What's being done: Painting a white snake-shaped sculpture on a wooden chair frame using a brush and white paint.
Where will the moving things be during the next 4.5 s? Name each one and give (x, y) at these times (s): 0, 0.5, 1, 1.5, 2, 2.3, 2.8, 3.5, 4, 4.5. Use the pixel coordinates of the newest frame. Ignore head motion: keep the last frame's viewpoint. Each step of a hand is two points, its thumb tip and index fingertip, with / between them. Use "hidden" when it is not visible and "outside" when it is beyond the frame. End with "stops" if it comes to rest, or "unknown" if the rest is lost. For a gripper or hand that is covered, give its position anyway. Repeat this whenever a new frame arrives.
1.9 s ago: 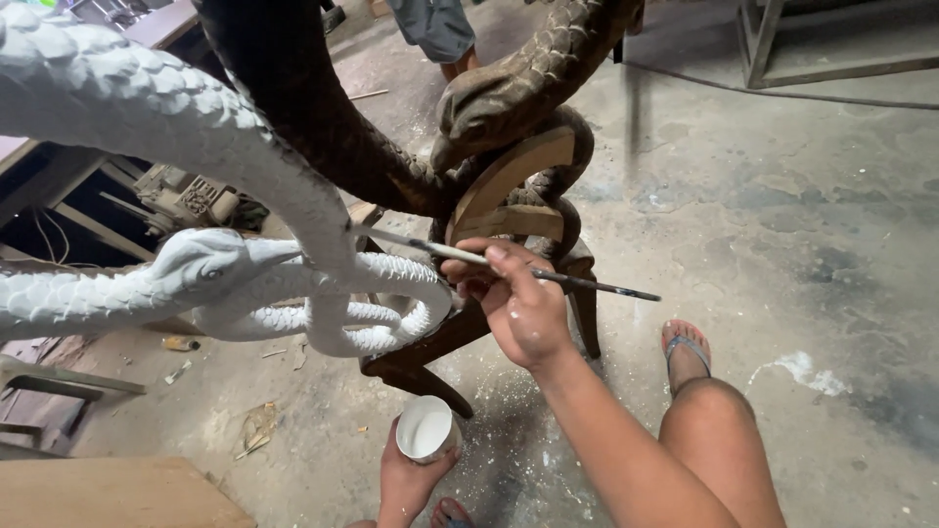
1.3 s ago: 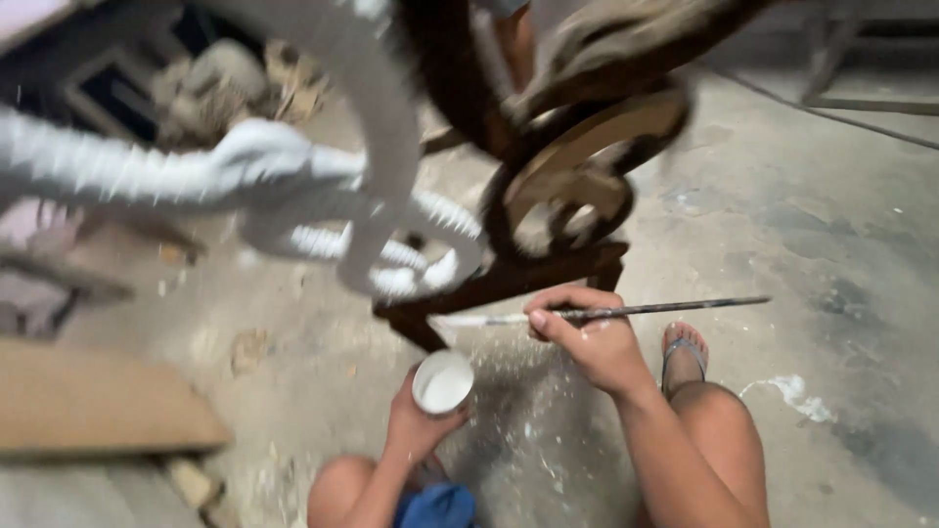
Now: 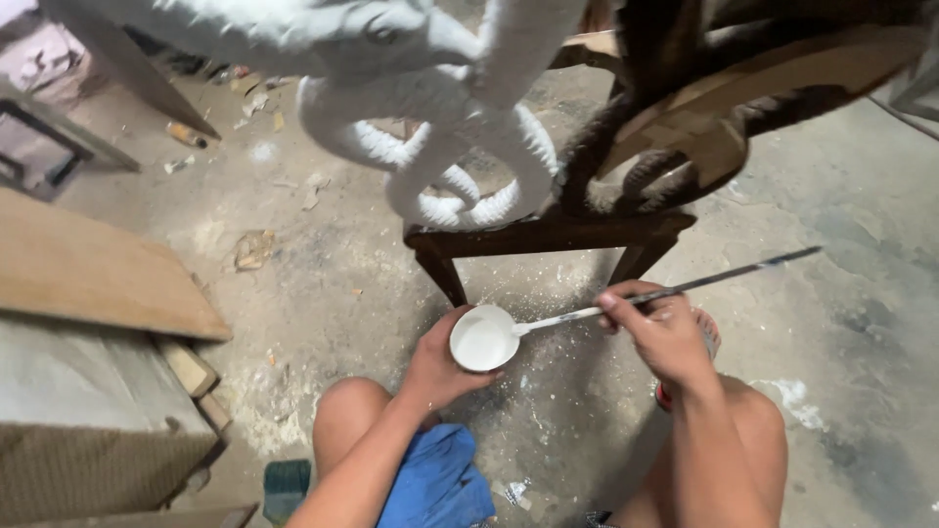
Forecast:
long thin paintbrush: (668, 292) (731, 233) (692, 224) (729, 214) (714, 211) (714, 214) (718, 213) (652, 283) (655, 281) (664, 278)
right hand: (605, 300)/(600, 306) (688, 197)/(676, 170) (645, 186)/(628, 168) (675, 173)/(656, 153) (663, 176)/(642, 157) (669, 175)/(647, 158) (682, 173)/(659, 152) (610, 233)/(601, 199) (620, 231)/(616, 197) (629, 229)/(628, 194)

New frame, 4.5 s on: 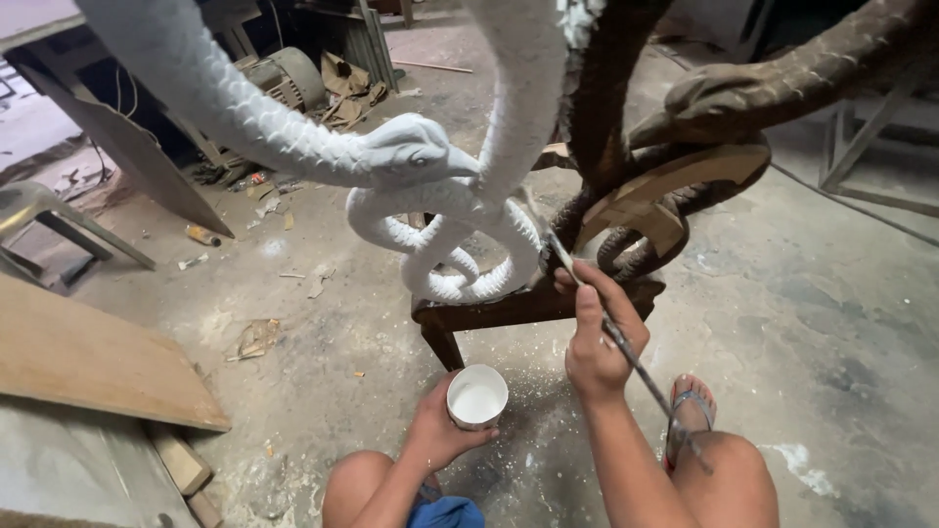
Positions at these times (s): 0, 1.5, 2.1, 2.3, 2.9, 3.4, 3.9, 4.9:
long thin paintbrush: (612, 329) (543, 364) (630, 342) (653, 330) (680, 284) (703, 278) (721, 278) (705, 263)
right hand: (580, 292)/(576, 267) (492, 387)/(495, 389) (577, 349)/(571, 362) (620, 320)/(605, 317) (648, 242)/(641, 210) (676, 232)/(665, 195) (679, 225)/(666, 191) (686, 223)/(675, 184)

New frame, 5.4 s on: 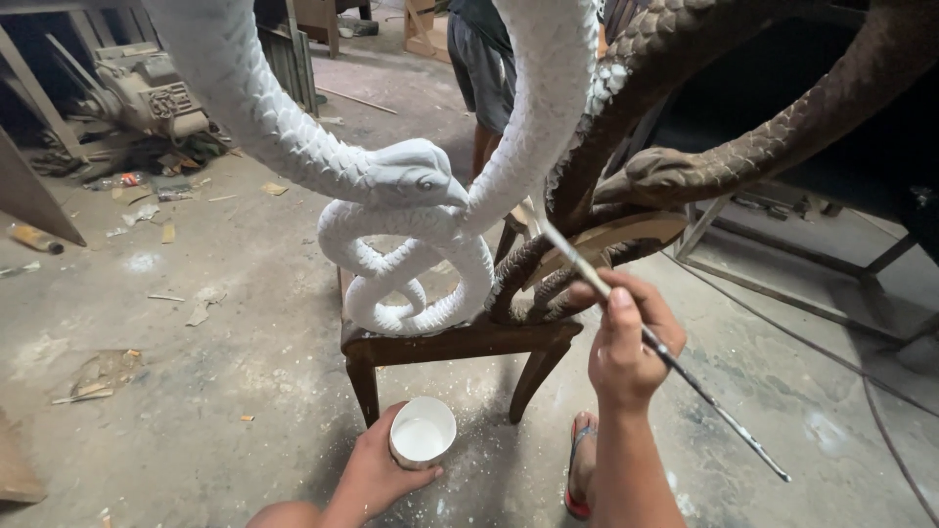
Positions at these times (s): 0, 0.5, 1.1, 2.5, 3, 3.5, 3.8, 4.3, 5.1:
long thin paintbrush: (653, 342) (596, 330) (580, 341) (567, 352) (569, 356) (540, 387) (554, 396) (600, 408) (558, 407)
right hand: (612, 294)/(602, 271) (580, 309)/(573, 287) (561, 309)/(556, 287) (548, 325)/(538, 305) (549, 330)/(545, 308) (504, 345)/(501, 316) (514, 346)/(507, 316) (549, 371)/(543, 349) (490, 425)/(481, 429)

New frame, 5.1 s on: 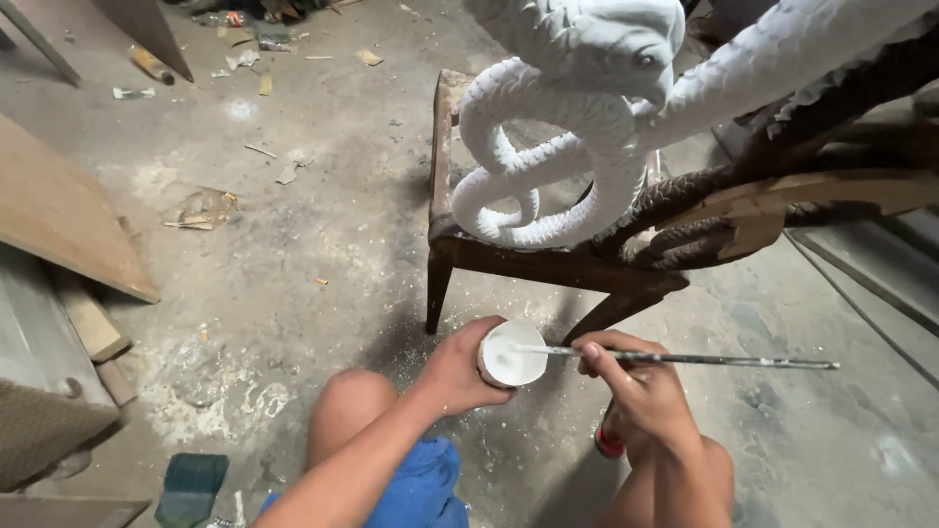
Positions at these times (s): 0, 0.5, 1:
long thin paintbrush: (672, 358) (726, 374) outside
right hand: (588, 353)/(575, 353) (643, 363)/(627, 363) outside

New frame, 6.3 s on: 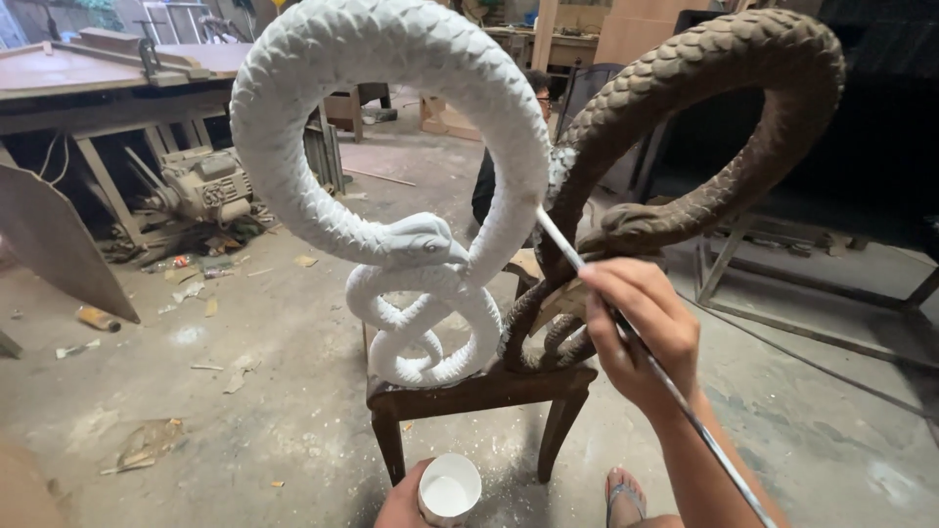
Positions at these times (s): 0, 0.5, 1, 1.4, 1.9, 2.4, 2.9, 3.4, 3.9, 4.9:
long thin paintbrush: (656, 367) (595, 426) (502, 518) (607, 475) (484, 464) (578, 404) (644, 387) (612, 396) (604, 398) (568, 415)
paper cup of white paint: (449, 490) (450, 485) (449, 496) (447, 508) (445, 509) (451, 501) (469, 501) (479, 499) stops
left hand: (461, 524)/(448, 463) outside/(444, 462) outside/(448, 473) outside/(435, 481) outside/(436, 476) outside/(438, 478) outside/(451, 474) outside/(463, 473) stops
right hand: (589, 300)/(585, 272) (604, 500)/(568, 523) outside/(521, 514) (518, 478)/(506, 467) (449, 488)/(458, 504) (533, 423)/(528, 442) (617, 368)/(602, 346) (558, 352)/(558, 315) (560, 346)/(558, 312) (534, 385)/(528, 351)

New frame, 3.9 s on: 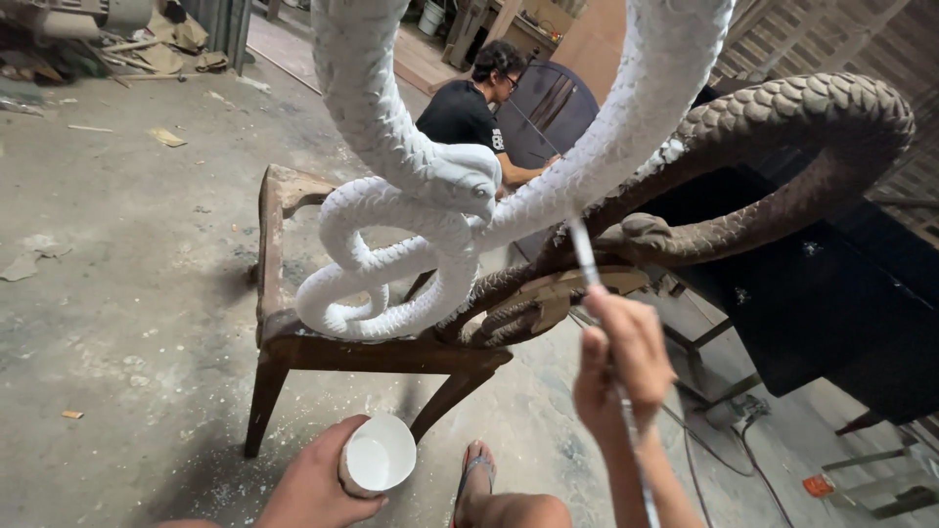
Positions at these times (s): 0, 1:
long thin paintbrush: (619, 389) (553, 395)
right hand: (590, 327)/(594, 293) (526, 357)/(527, 321)

